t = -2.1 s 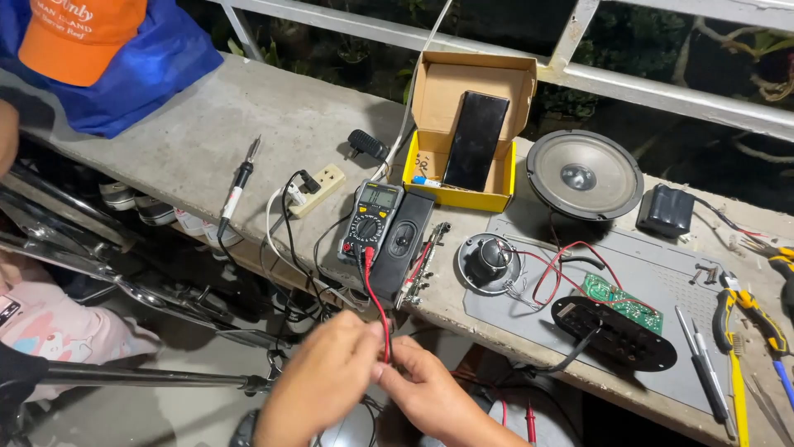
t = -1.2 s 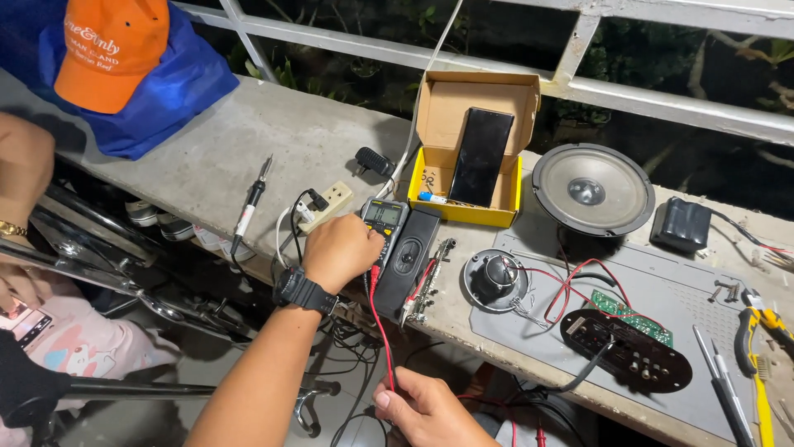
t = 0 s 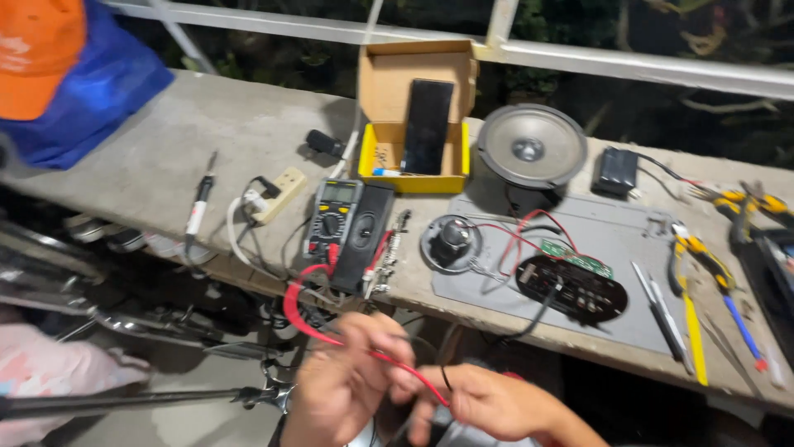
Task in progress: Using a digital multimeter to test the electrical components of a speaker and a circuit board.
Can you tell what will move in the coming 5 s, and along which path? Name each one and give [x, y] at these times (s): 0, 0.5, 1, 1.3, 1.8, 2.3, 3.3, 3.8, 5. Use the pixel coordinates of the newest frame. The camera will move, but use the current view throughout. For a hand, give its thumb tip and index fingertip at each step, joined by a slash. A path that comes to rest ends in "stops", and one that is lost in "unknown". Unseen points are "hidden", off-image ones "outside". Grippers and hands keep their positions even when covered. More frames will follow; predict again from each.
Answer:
red multimeter test lead with probe: [391, 361] [574, 443] [510, 403] [532, 399] outside [538, 429] outside [462, 438] [473, 411]
black multimeter test lead with probe: [444, 377] [383, 363] [481, 423] [553, 386] [745, 425] [527, 416] outside [448, 434] [454, 414]
black power cord with two-prong plug: [524, 330] [524, 330] [524, 330] [524, 330] [524, 330] [524, 330] [524, 330] [524, 330] [514, 312]
left hand: [354, 335]/[385, 346] outside/[501, 343] [460, 383]/[490, 409] [460, 430]/[491, 399] [523, 427]/[524, 396] [424, 365]/[409, 369] [346, 408]/[355, 406] [362, 413]/[368, 403] [329, 377]/[322, 362]
right hand: [460, 405]/[390, 394] [542, 420]/[544, 438] [550, 420]/[552, 424] [583, 389]/[575, 392] [684, 367]/[657, 339] [516, 385]/[498, 381] [461, 429]/[440, 418] [448, 407]/[429, 403] [471, 400]/[449, 376]

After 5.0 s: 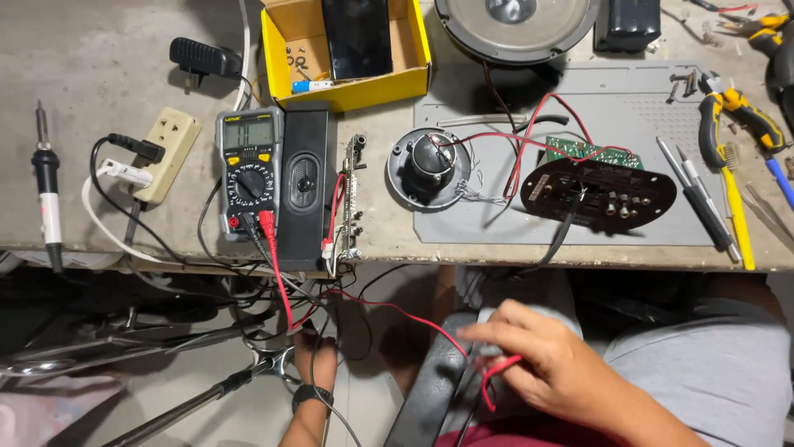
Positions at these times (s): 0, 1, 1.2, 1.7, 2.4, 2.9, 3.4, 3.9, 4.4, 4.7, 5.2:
red multimeter test lead with probe: [499, 370] outside [621, 394] [583, 362] [658, 388] [578, 333] [551, 333] [553, 338] [556, 342] [548, 344] [566, 359]
black multimeter test lead with probe: [478, 379] outside [604, 350] [590, 411] [529, 378] [505, 393] [491, 398] [497, 405] [511, 419] [501, 423] [521, 430]
black power cord with two-prong plug: [546, 258] [572, 337] [553, 318] [574, 337] [556, 358] [541, 363] [535, 372] [546, 382] [553, 390] [555, 397] [548, 381]
left hand: [320, 336]/[308, 324] [596, 387]/[606, 323] [566, 333]/[553, 282] [555, 339]/[559, 290] [524, 341]/[547, 307] [519, 357]/[557, 299] [502, 359]/[566, 313] [510, 370]/[575, 328] [524, 383]/[585, 333] [516, 382]/[561, 341] [539, 393]/[581, 357]
right hand: [492, 356]/[462, 336] outside [624, 386]/[605, 340] [575, 366]/[559, 350] [684, 384]/[595, 346] [627, 382]/[613, 342] [605, 351]/[583, 342] [606, 348]/[584, 344] [605, 349]/[585, 345] [603, 347]/[580, 347] [607, 364]/[577, 344]

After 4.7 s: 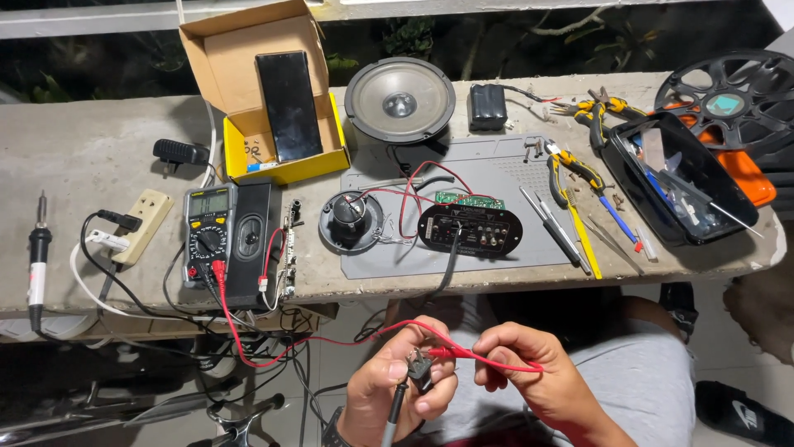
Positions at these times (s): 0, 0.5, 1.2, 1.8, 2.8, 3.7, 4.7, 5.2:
red multimeter test lead with probe: [452, 353] [451, 354] [341, 347] [259, 325] [257, 342] [318, 326] [423, 302] [423, 296]
black multimeter test lead with probe: [396, 407] [403, 404] [298, 414] [213, 386] [225, 397] hidden [394, 339] [395, 336]
black power cord with two-prong plug: [419, 369] [422, 363] [317, 370] [234, 351] [242, 368] [300, 346] [407, 310] [408, 304]
left hand: [404, 370]/[444, 339] [410, 370]/[453, 346] [294, 376]/[335, 340] [207, 349]/[250, 326] [216, 369]/[258, 341] [280, 347]/[315, 325] [397, 310]/[414, 295] [398, 305]/[415, 289]
right hand: [492, 349]/[478, 353] [489, 359]/[475, 350] [376, 278]/[355, 270] [222, 220]/[220, 230] [281, 328]/[271, 314] [330, 325]/[333, 314] [466, 224]/[460, 197] [453, 221]/[436, 209]

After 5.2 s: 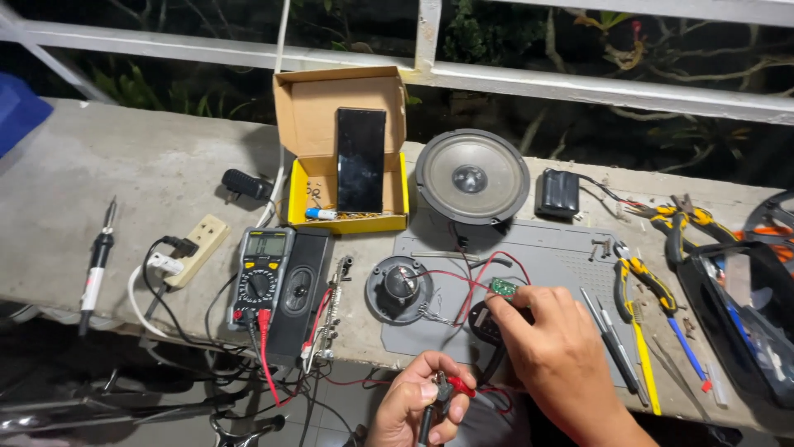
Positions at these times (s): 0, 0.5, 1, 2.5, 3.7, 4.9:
red multimeter test lead with probe: [462, 386] [466, 385] [469, 382] [477, 393] [487, 415] [490, 418]
black multimeter test lead with probe: [426, 423] [432, 424] [438, 422] [441, 437] outside outside
black power cord with two-prong plug: [444, 391] [448, 390] [453, 389] [460, 398] [468, 421] [469, 421]
left hand: [434, 391]/[453, 374] [439, 389]/[457, 372] [445, 388]/[460, 371] [454, 398]/[470, 381] [460, 421]/[477, 403] [463, 421]/[476, 404]
right hand: [509, 317]/[493, 301] [500, 313]/[497, 304] [511, 320]/[495, 305] [511, 321]/[495, 302] [540, 332]/[533, 317] [521, 407]/[520, 387]

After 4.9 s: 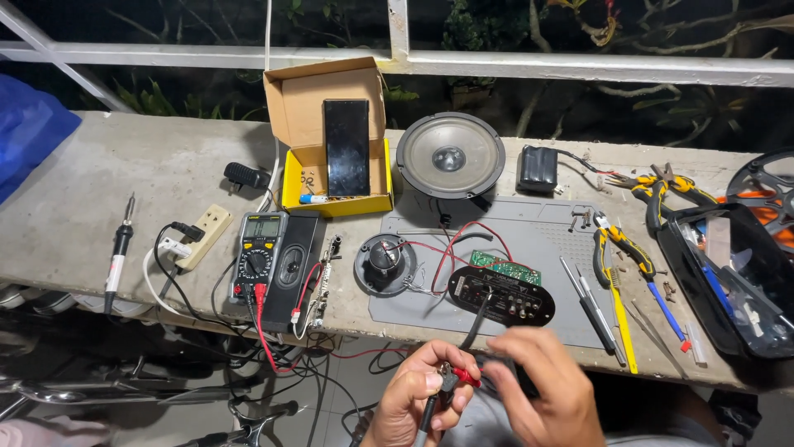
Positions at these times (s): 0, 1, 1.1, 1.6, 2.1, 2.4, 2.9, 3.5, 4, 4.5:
red multimeter test lead with probe: [466, 377] [501, 396] [510, 395] [514, 439] [521, 424] [521, 420] [511, 423] [496, 427] [476, 419] [487, 422]
black multimeter test lead with probe: [427, 416] [446, 431] [447, 434] [494, 444] [502, 431] [501, 423] [493, 426] [480, 435] [456, 425] [455, 421]
black power cord with two-prong plug: [447, 381] [475, 394] [475, 396] [488, 405] [471, 394] [470, 371] [469, 386] [473, 399] [458, 400] [460, 406]
left hand: [440, 380]/[456, 366] [470, 389]/[483, 380] [467, 392]/[482, 383] [502, 414]/[489, 391] [488, 411]/[475, 380] [465, 385]/[462, 361] [459, 387]/[477, 372] [464, 403]/[483, 376] [496, 444]/[485, 397] [491, 434]/[484, 407]
right hand: [491, 364]/[491, 345] [507, 407]/[499, 399] [518, 405]/[509, 397] outside/[492, 427] [501, 442]/[495, 410] [500, 439]/[496, 404] [489, 437]/[487, 402] outside/[486, 406] [464, 446]/[462, 419] [492, 443]/[477, 414]

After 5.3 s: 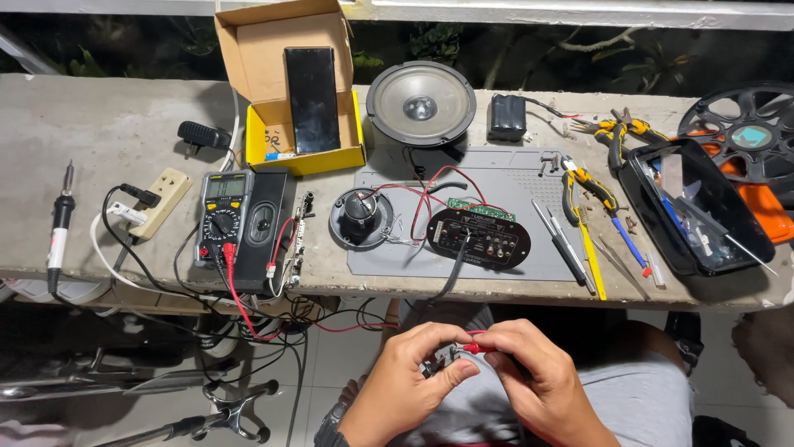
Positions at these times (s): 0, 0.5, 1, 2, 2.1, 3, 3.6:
red multimeter test lead with probe: [475, 348] [471, 354] [474, 352] [433, 320] [431, 318] [414, 302] [444, 296]
black multimeter test lead with probe: [434, 366] [436, 371] [435, 370] [407, 345] [407, 344] [386, 331] [411, 322]
black power cord with two-prong plug: [444, 354] [450, 360] [452, 361] [413, 334] [413, 333] [391, 320] [418, 311]
left hand: [476, 365]/[474, 341] [480, 375]/[475, 347] [481, 375]/[479, 345] [441, 327]/[438, 312] [439, 326]/[435, 309] [418, 310]/[415, 296] [445, 302]/[442, 291]
right hand: [488, 355]/[474, 343] [488, 363]/[475, 344] [492, 361]/[477, 341] [450, 331]/[447, 317] [449, 327]/[445, 313] [427, 296]/[426, 291] [486, 236]/[485, 229]

